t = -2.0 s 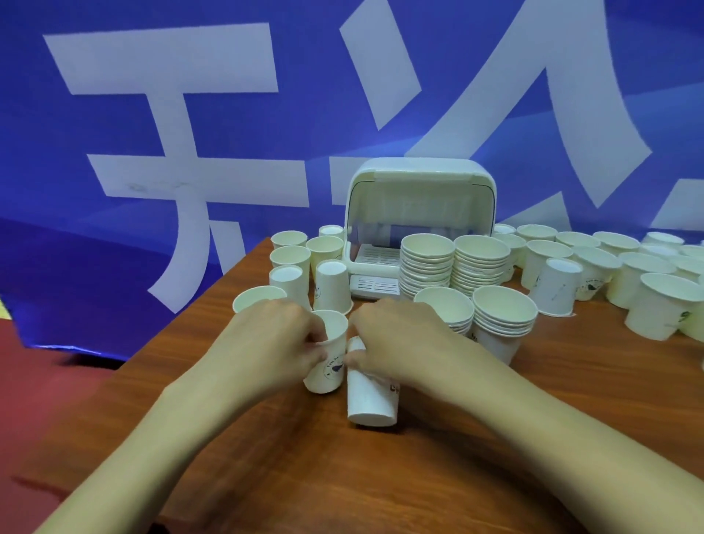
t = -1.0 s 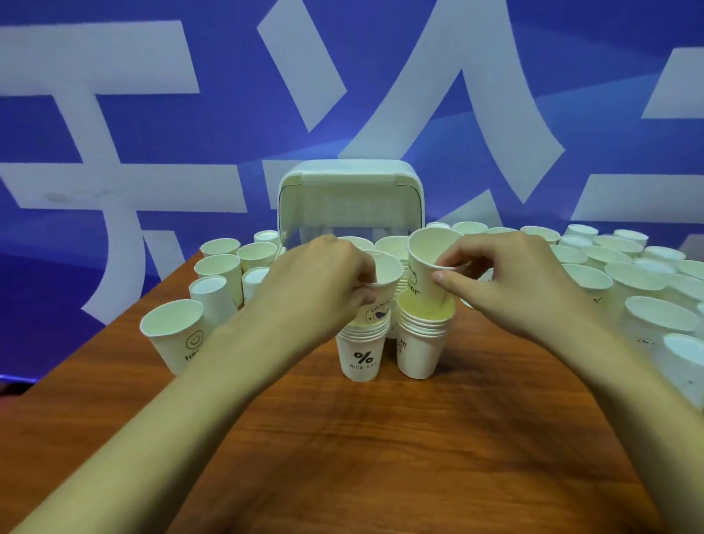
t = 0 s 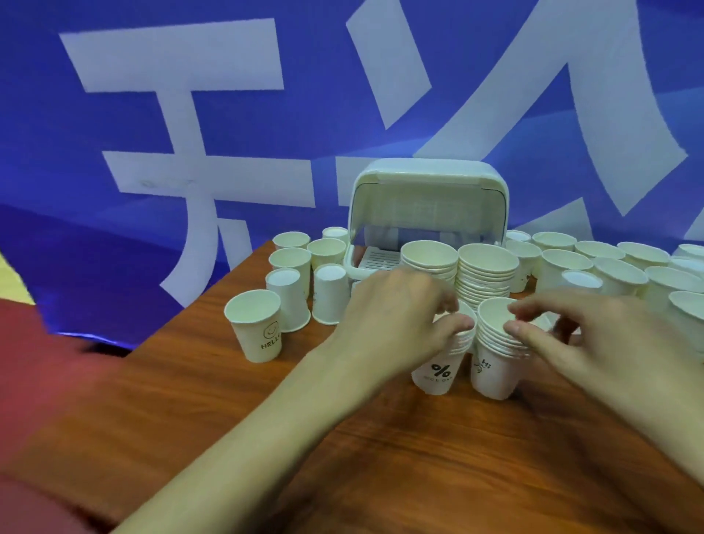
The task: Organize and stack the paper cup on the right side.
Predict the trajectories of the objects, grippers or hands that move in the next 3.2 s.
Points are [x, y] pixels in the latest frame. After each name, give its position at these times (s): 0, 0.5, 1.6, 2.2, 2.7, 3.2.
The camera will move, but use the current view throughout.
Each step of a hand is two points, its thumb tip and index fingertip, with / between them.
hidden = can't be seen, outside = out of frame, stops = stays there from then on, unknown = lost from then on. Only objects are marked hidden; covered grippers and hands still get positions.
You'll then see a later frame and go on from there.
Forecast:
white HELLO smiley paper cup: [256, 325] [255, 333] [239, 331] [433, 269] [482, 285] [462, 310]
white paper cup: [287, 298] [284, 296] [301, 339] [525, 255] [547, 282] [512, 307]
left hand: [475, 311]/[456, 301] [282, 308]/[264, 307] [252, 324]/[243, 316] [430, 272]/[431, 268] [478, 285]/[476, 282] [482, 317]/[458, 319]
right hand: [510, 326]/[507, 321] [286, 284]/[278, 272] [273, 326]/[279, 322] [553, 251]/[551, 248] [574, 288]/[574, 282] [533, 314]/[527, 310]

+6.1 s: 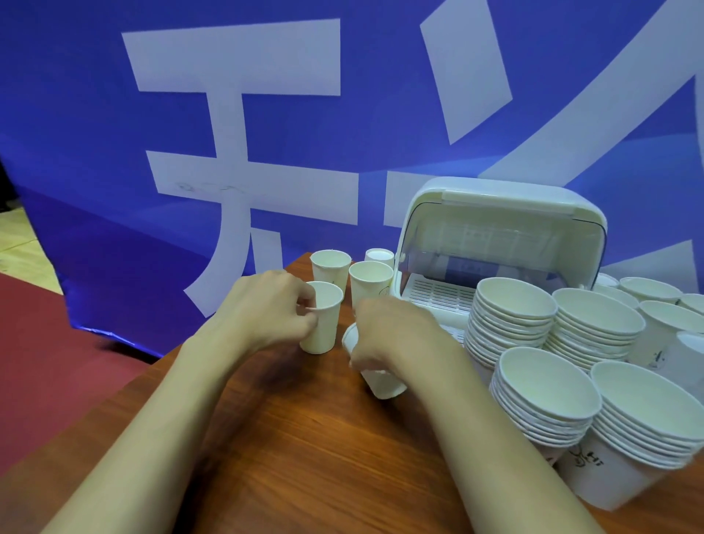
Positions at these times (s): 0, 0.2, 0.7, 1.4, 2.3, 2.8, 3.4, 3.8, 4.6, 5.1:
white paper cup: [319, 317] [322, 317] [392, 263] [633, 327] [571, 387] hidden hidden hidden hidden hidden
white paper cup: [376, 369] [397, 387] [474, 299] outside outside hidden hidden hidden hidden hidden
white paper cup: [330, 269] [330, 269] [330, 269] [330, 269] [330, 269] [330, 269] [329, 270] [323, 288] outside outside
white paper cup: [371, 281] [371, 281] [371, 281] [371, 281] [371, 281] [365, 286] [360, 292] [348, 291] outside outside
left hand: [312, 311]/[307, 313] [318, 311]/[305, 316] [391, 243]/[375, 257] [644, 303]/[606, 313] [594, 422]/[571, 402] [469, 247]/[443, 252] [330, 274]/[339, 263] [321, 267]/[323, 270] outside/[636, 212] outside
right hand: [357, 351]/[362, 332] [359, 330]/[361, 328] [451, 248]/[433, 243] outside [649, 421]/[660, 433] [465, 247]/[458, 250] [358, 279]/[357, 271] [361, 271]/[356, 263] outside outside

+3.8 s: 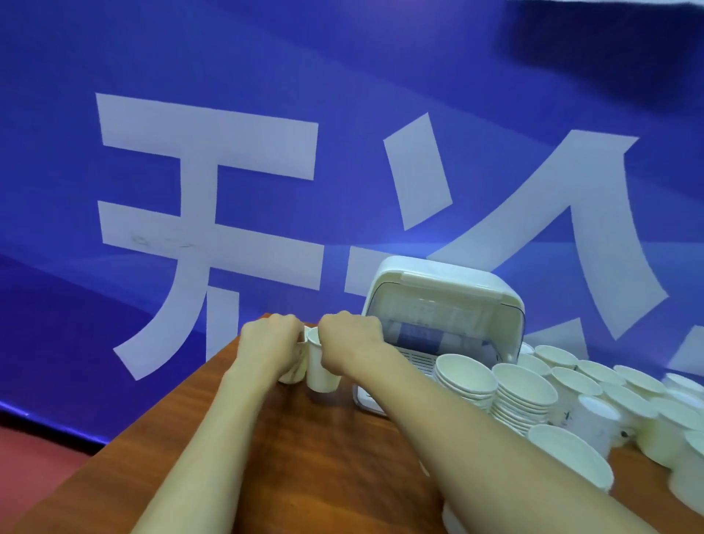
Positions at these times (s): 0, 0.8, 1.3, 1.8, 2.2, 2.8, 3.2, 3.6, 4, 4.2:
white paper cup: [293, 358] [570, 355] [610, 448] [557, 418] [528, 446] [506, 440] hidden hidden hidden hidden
white paper cup: [321, 363] [634, 354] outside [648, 452] [603, 460] [593, 458] hidden hidden hidden hidden
left hand: [293, 337]/[293, 340] [603, 348]/[552, 338] [642, 444]/[637, 458] [596, 421]/[564, 420] [558, 450]/[527, 444] [552, 464]/[518, 468] [580, 370]/[554, 363] [379, 331]/[367, 335] [344, 346]/[346, 306] [369, 347]/[357, 319]
right hand: [334, 344]/[328, 335] [667, 350]/[652, 344] outside [676, 464]/[652, 452] [605, 455]/[597, 454] [582, 465]/[598, 507] [622, 410]/[614, 409] [487, 321]/[481, 324] [437, 310]/[438, 316] [531, 315]/[532, 323]

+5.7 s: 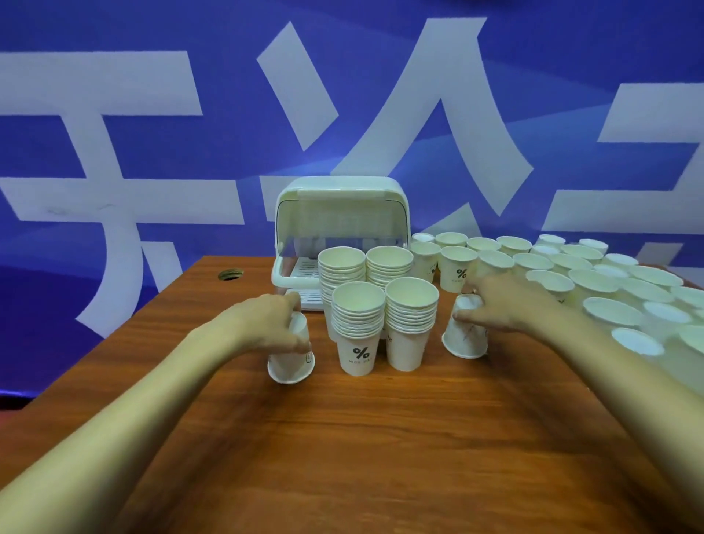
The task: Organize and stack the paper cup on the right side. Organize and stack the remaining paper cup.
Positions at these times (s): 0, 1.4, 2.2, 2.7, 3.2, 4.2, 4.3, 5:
white paper cup: [290, 350] [362, 259] [367, 285] hidden hidden hidden hidden hidden
white paper cup with blue logo: [466, 327] [418, 247] [409, 292] hidden hidden hidden hidden hidden
white paper cup with blue logo: [636, 348] [636, 348] [636, 348] [636, 348] [636, 348] [586, 365] [585, 365] [534, 317]
white paper cup: hidden hidden hidden hidden hidden [642, 372] [632, 368] [574, 330]
left hand: [310, 336]/[296, 318] [368, 245]/[359, 248] [379, 286]/[360, 300] [401, 293]/[383, 284] [608, 332]/[591, 320] [646, 425]/[618, 354] [657, 393]/[606, 337] [552, 303]/[531, 300]
right hand: [457, 320]/[475, 301] [431, 246]/[427, 245] [406, 297]/[402, 298] [413, 286]/[409, 279] [620, 311]/[625, 302] [637, 376]/[640, 379] [625, 379]/[629, 381] [570, 338]/[574, 343]

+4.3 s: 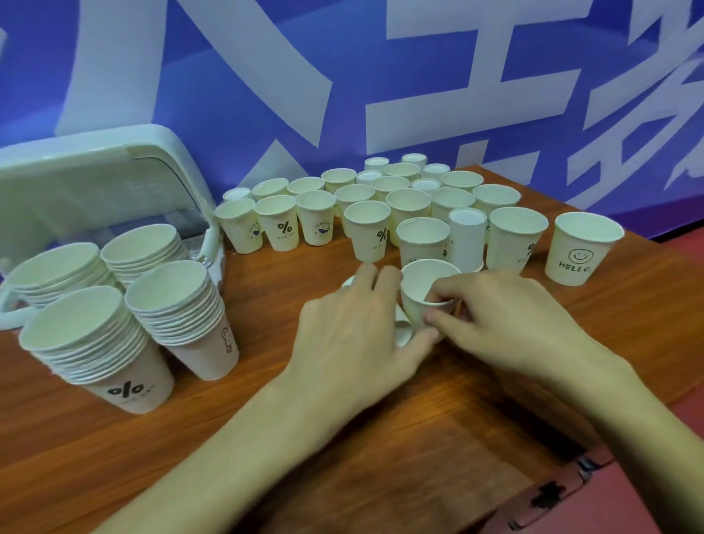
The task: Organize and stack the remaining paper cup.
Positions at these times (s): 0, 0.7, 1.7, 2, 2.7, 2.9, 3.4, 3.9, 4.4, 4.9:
white paper cup with blue logo: [381, 312] [314, 277] [22, 292] [62, 312] hidden hidden hidden hidden hidden hidden
white paper cup: [429, 295] [365, 275] [104, 258] [124, 286] hidden hidden hidden hidden hidden hidden
white paper cup with percent sign: [278, 222] [278, 222] [278, 222] [278, 222] [278, 222] [278, 222] [278, 222] [280, 220] [283, 217] [267, 204]
white paper cup with blue logo: [316, 217] [316, 217] [316, 217] [316, 217] [316, 217] [316, 217] [316, 217] [316, 217] [310, 217] [298, 201]
stack of paper cups with percent sign: [104, 352] [104, 352] [104, 352] [104, 352] [91, 367] [52, 386] outside outside stops
stack of paper cups with Hi print: [187, 320] [187, 320] [187, 320] [187, 320] [168, 329] [136, 346] [77, 365] [83, 352] stops
left hand: [443, 322]/[400, 271] [321, 256]/[306, 256] outside [57, 311]/[57, 314] [90, 354]/[39, 363] [48, 375]/outside outside [267, 219]/[266, 217] [272, 219]/[272, 216] [255, 198]/[246, 207]
right hand: [423, 311]/[430, 308] [361, 287]/[370, 289] [107, 255]/[110, 255] [122, 297]/[143, 300] [127, 316]/[132, 324] [93, 327]/[99, 337] [27, 337]/[31, 317] [304, 226]/[304, 224] [316, 201]/[307, 199] [296, 183]/[293, 187]

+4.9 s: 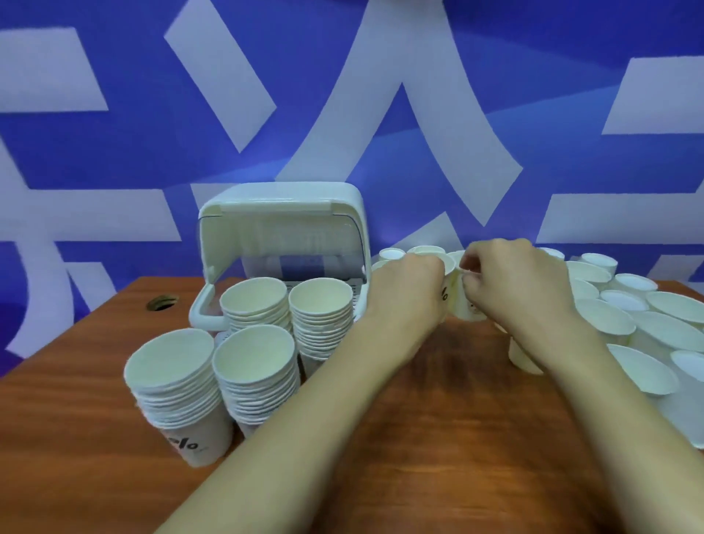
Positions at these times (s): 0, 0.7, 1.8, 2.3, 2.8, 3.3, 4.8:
white paper cup with percent sign: [440, 284] [142, 286] [58, 333] hidden hidden hidden hidden
white paper cup with blue logo: [468, 286] [279, 289] [233, 357] [244, 353] hidden hidden hidden
white paper cup with blue logo: [388, 282] [388, 282] [388, 282] [388, 282] [389, 281] [389, 280] [397, 390]
white paper cup with percent sign: [541, 334] [541, 334] [541, 334] [541, 334] [541, 334] [535, 342] [449, 377]
left hand: [432, 277]/[425, 287] [175, 239]/[154, 268] [91, 318]/[92, 330] unknown
right hand: [479, 271]/[470, 273] [280, 272]/[278, 264] [214, 376]/[228, 370] [225, 375]/[235, 375] [263, 314]/[264, 299] [515, 321]/[526, 303] [476, 391]/[469, 375]

